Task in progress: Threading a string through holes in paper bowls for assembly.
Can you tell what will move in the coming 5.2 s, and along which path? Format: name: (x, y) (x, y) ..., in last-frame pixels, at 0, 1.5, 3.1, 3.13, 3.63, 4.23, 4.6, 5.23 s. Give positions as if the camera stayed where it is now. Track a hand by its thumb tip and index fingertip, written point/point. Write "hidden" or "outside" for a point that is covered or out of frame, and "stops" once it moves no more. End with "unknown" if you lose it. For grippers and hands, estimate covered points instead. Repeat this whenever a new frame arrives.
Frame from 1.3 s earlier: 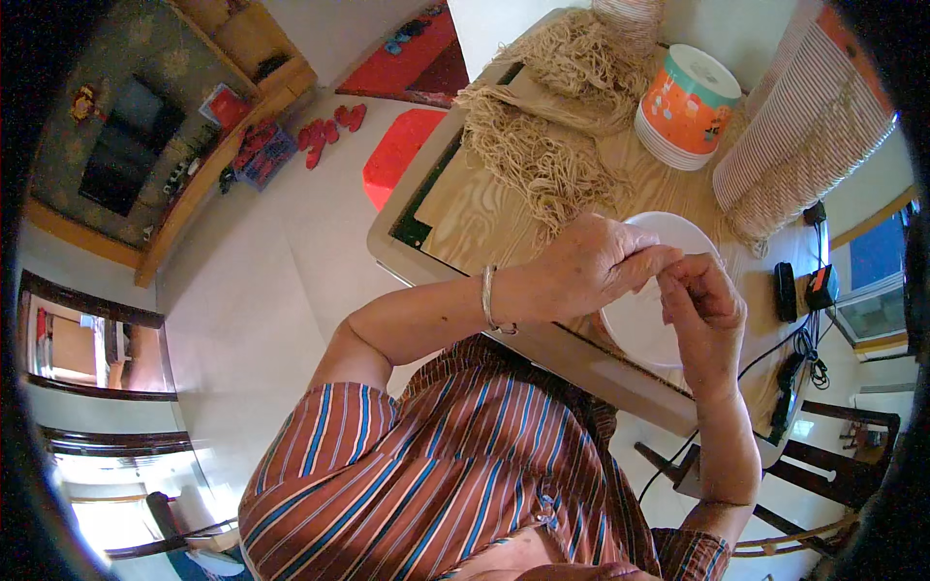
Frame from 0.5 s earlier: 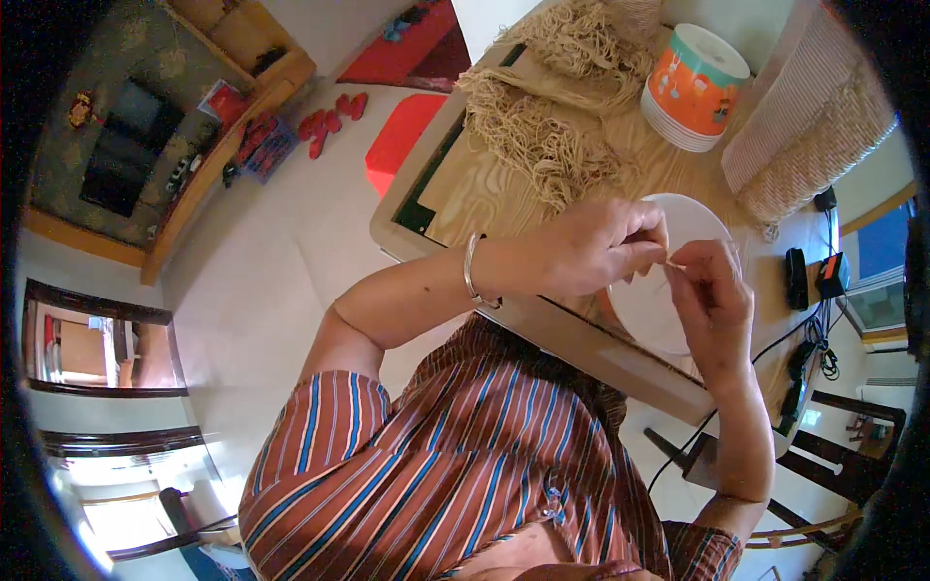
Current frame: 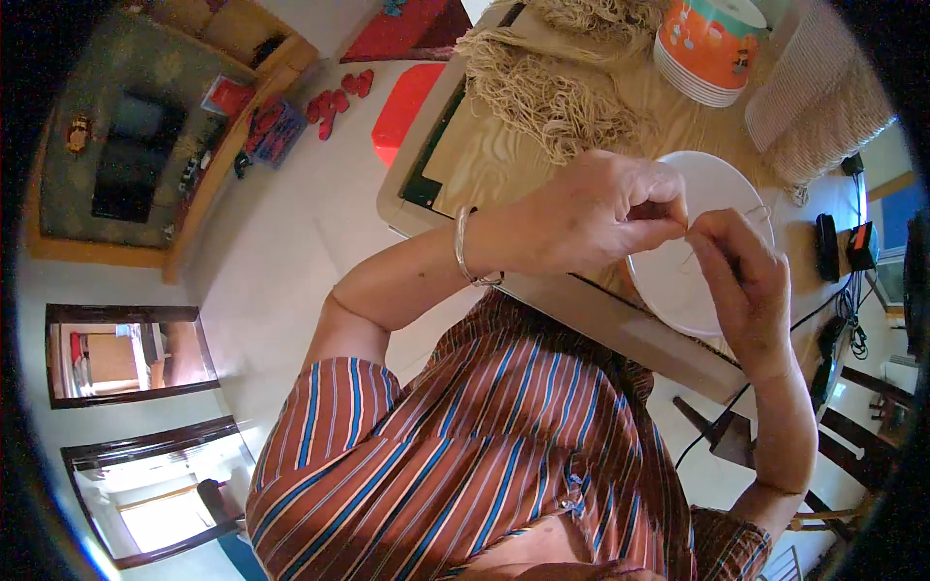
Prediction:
piece of tan string: (689, 232) (749, 226) stops
left hand: (671, 235)/(665, 222) (591, 266)/(604, 253) (607, 304)/(609, 289) (607, 304)/(610, 289) (609, 302)/(611, 289) (609, 298)/(611, 286) (607, 287)/(611, 265) (613, 280)/(610, 264)
right hand: (700, 242)/(700, 237) (676, 293)/(680, 291) (655, 301)/(655, 298) (655, 300)/(655, 298) (649, 298)/(650, 299) (646, 292)/(647, 293) (643, 286)/(646, 287) (639, 271)/(639, 267)

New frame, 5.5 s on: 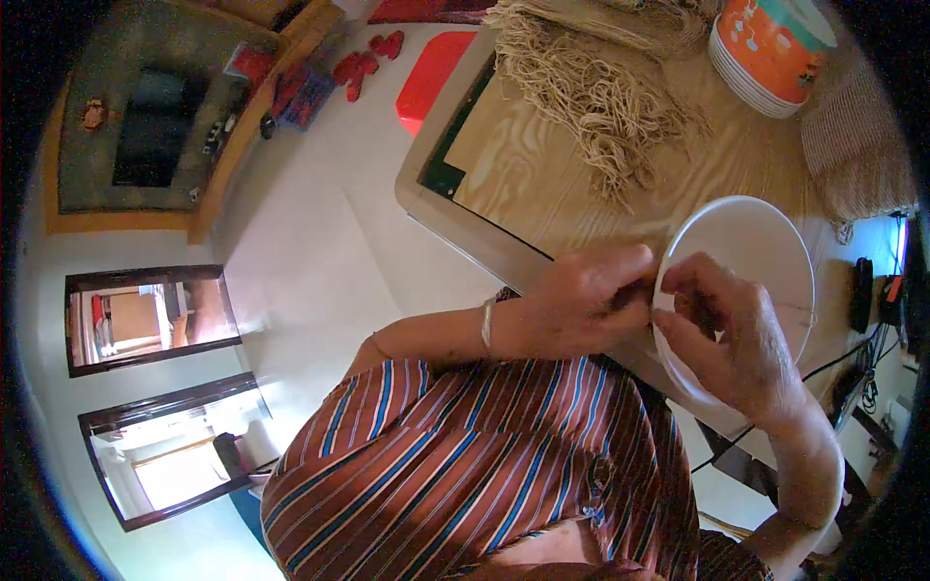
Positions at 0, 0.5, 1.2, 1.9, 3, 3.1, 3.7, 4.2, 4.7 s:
orange paper bowl with white interior: (734, 283) (733, 272) (740, 264) (768, 273) (768, 273) (766, 272) (761, 271) (765, 268) (768, 280)
piece of tan string: (789, 305) (766, 256) hidden hidden hidden hidden (815, 285) (809, 275) (696, 250)
left hand: (647, 300)/(645, 285) (647, 299)/(648, 281) (693, 291)/(699, 262) (747, 298)/(748, 272) (733, 280)/(732, 258) (730, 286)/(728, 268) (722, 289)/(722, 264) (714, 287)/(713, 276) (667, 248)/(665, 244)
right hand: (659, 317)/(674, 298) (672, 323)/(683, 301) (740, 300)/(736, 283) (765, 313)/(766, 286) (758, 305)/(761, 292) (754, 303)/(757, 292) (741, 295)/(746, 286) (725, 288)/(739, 279) (729, 282)/(747, 267)

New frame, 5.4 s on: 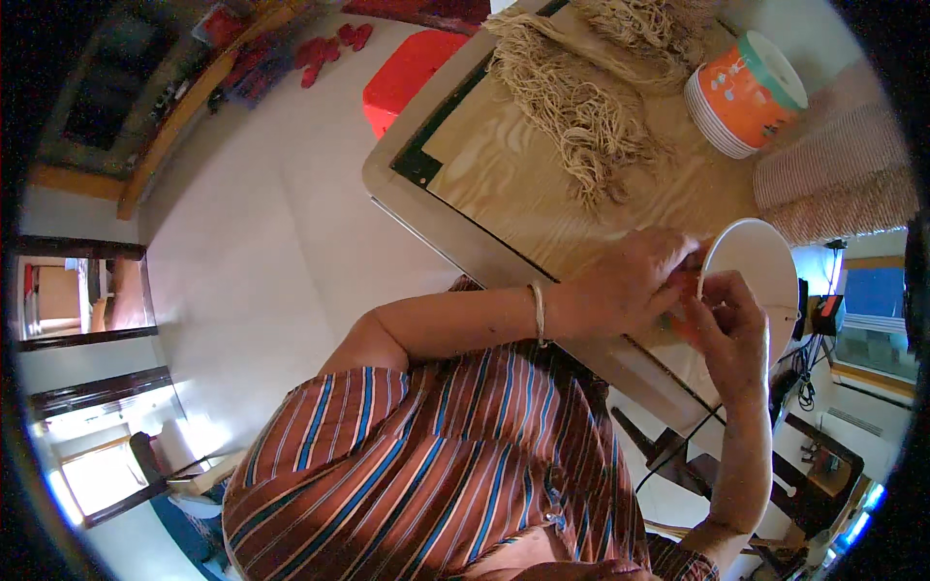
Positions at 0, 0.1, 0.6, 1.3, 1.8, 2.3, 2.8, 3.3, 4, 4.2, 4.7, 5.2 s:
orange paper bowl with white interior: (741, 288) (744, 288) (739, 296) (737, 296) (740, 292) (739, 289) (740, 289) (730, 310) stops
piece of tan string: (782, 308) (782, 309) (694, 281) (673, 270) (768, 303) (714, 272) (729, 271) (733, 255) (717, 301) (718, 302) (694, 279) (691, 284)
left hand: (685, 293)/(695, 249) (681, 289)/(684, 262) (664, 276)/(666, 258) (647, 265)/(642, 257) (699, 279)/(705, 272) (720, 271)/(718, 259) (723, 277)/(727, 280) (737, 261)/(748, 255) (694, 312)/(699, 307) (686, 307)/(700, 305) (676, 282)/(692, 264) (691, 313)/(671, 278)
right hand: (695, 302)/(704, 295) (692, 304)/(701, 297) (725, 301)/(722, 298) (703, 294)/(702, 297) (697, 302)/(703, 299) (694, 309)/(703, 278) (701, 305)/(705, 269) (704, 280)/(711, 290) (720, 267)/(710, 287) (719, 267)/(709, 286) (708, 272)/(705, 288) (704, 272)/(699, 288)

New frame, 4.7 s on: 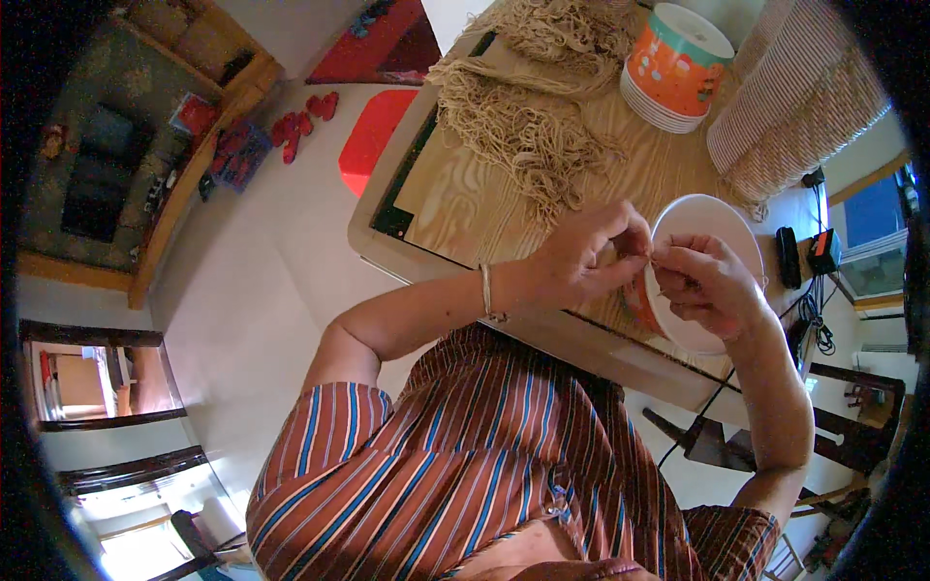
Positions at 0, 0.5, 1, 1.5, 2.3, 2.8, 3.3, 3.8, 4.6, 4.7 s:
left hand: (635, 267)/(645, 246) (653, 291)/(631, 265) (631, 275)/(627, 275) (638, 292)/(638, 279) (643, 282)/(636, 272) (638, 275)/(643, 262) (643, 273)/(651, 257) (641, 266)/(642, 256) (641, 275)/(638, 262) (642, 274)/(638, 261)
right hand: (662, 248)/(664, 264) (659, 249)/(659, 266) (660, 254)/(662, 269) (674, 254)/(661, 270) (671, 269)/(666, 273) stops

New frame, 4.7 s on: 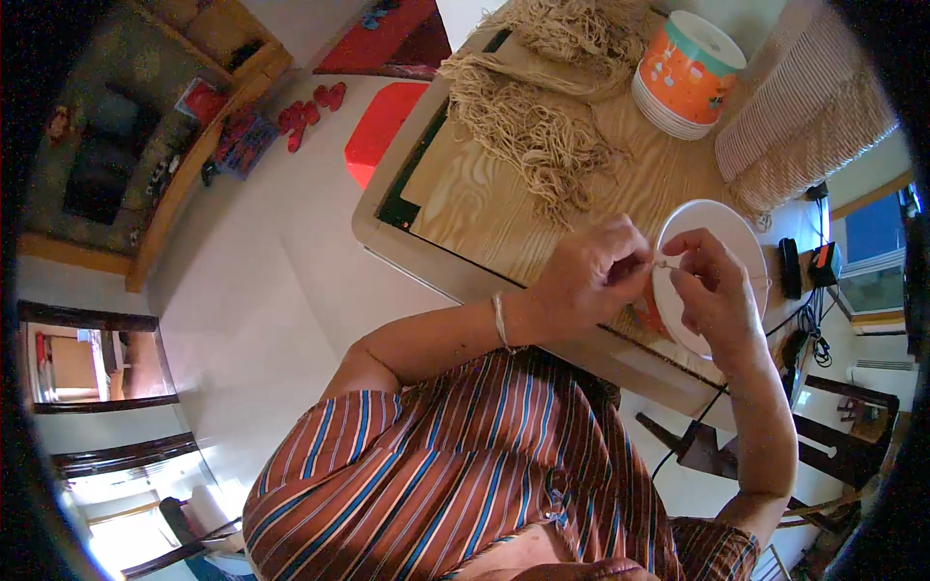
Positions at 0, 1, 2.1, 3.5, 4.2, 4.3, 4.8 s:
piece of tan string: (664, 264) (655, 259) (652, 276) (651, 278) (654, 275) stops
left hand: (648, 276)/(644, 263) (635, 275)/(638, 260) (638, 260)/(618, 286) (647, 293)/(631, 292) (637, 288)/(641, 275) (638, 287)/(644, 273) (643, 288)/(648, 270)
right hand: (675, 274)/(672, 260) (670, 257)/(672, 263) (668, 262)/(665, 276) (661, 274)/(660, 283) (667, 279)/(669, 283) (666, 283)/(669, 283) (672, 285)/(674, 277)

